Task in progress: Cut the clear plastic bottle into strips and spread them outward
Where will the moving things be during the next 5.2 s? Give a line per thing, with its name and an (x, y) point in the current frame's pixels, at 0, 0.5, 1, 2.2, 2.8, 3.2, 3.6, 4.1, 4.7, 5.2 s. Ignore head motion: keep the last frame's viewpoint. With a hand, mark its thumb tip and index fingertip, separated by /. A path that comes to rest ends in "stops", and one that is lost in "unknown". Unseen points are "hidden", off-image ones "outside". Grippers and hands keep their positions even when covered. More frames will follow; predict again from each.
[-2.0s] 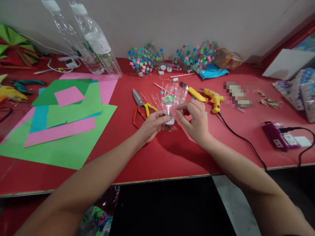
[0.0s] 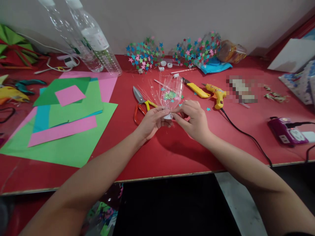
right hand: (174, 113)/(172, 116) (177, 109)/(175, 113) (178, 108)/(175, 111) (179, 108)/(179, 109) (177, 110)/(177, 114) (173, 113)/(173, 116) (175, 110)/(176, 114) (174, 112)/(173, 113) (178, 108)/(176, 108) (175, 112)/(175, 115)

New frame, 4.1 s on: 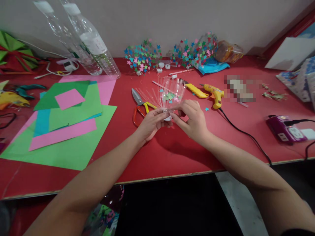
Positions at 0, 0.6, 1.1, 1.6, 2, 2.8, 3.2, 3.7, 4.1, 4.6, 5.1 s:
right hand: (172, 113)/(172, 113) (176, 109)/(174, 109) (173, 113)/(173, 116) (172, 113)/(172, 117) (175, 109)/(175, 113) (177, 108)/(176, 113) (177, 110)/(176, 113) (179, 107)/(177, 110) (176, 111)/(179, 118) (178, 107)/(180, 116) (179, 107)/(177, 112)

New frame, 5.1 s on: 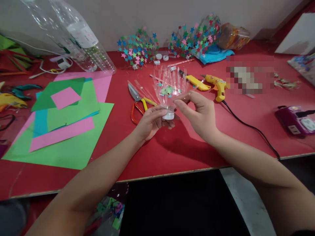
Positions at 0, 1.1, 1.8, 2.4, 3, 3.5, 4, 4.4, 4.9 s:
right hand: (177, 101)/(175, 106) (176, 103)/(176, 107) (171, 108)/(170, 104) (177, 102)/(172, 102) (176, 103)/(172, 100) (173, 106)/(173, 109) (170, 109)/(171, 114) (171, 107)/(172, 110) (175, 103)/(172, 103)

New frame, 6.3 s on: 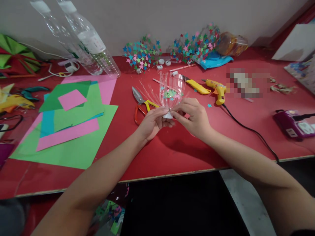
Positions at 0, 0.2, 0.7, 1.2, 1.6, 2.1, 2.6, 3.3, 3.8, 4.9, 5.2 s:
right hand: (172, 111)/(172, 115) (173, 110)/(174, 114) (174, 109)/(173, 111) (177, 106)/(176, 106) (177, 106)/(176, 106) (174, 110)/(174, 115) (174, 110)/(174, 114) (176, 107)/(175, 106) (176, 107)/(174, 104) (176, 106)/(179, 102) (179, 102)/(185, 104)

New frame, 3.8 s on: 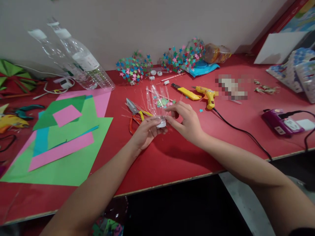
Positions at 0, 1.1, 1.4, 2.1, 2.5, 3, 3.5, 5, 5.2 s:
right hand: (167, 115)/(165, 113) (167, 115)/(169, 111) (169, 111)/(174, 112) (173, 109)/(170, 108) (169, 112)/(168, 108) (166, 118)/(165, 118) (165, 118)/(164, 120) (169, 112)/(166, 110) (167, 114)/(166, 114)

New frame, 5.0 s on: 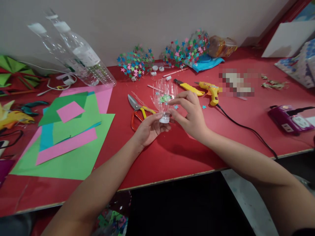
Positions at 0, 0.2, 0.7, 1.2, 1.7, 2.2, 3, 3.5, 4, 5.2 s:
right hand: (171, 108)/(168, 106) (170, 110)/(168, 110) (168, 113)/(166, 115) (167, 114)/(167, 117) (169, 111)/(168, 112) (169, 110)/(167, 109) (166, 116)/(166, 120) (168, 113)/(167, 113) (171, 108)/(169, 108) (173, 105)/(170, 106)

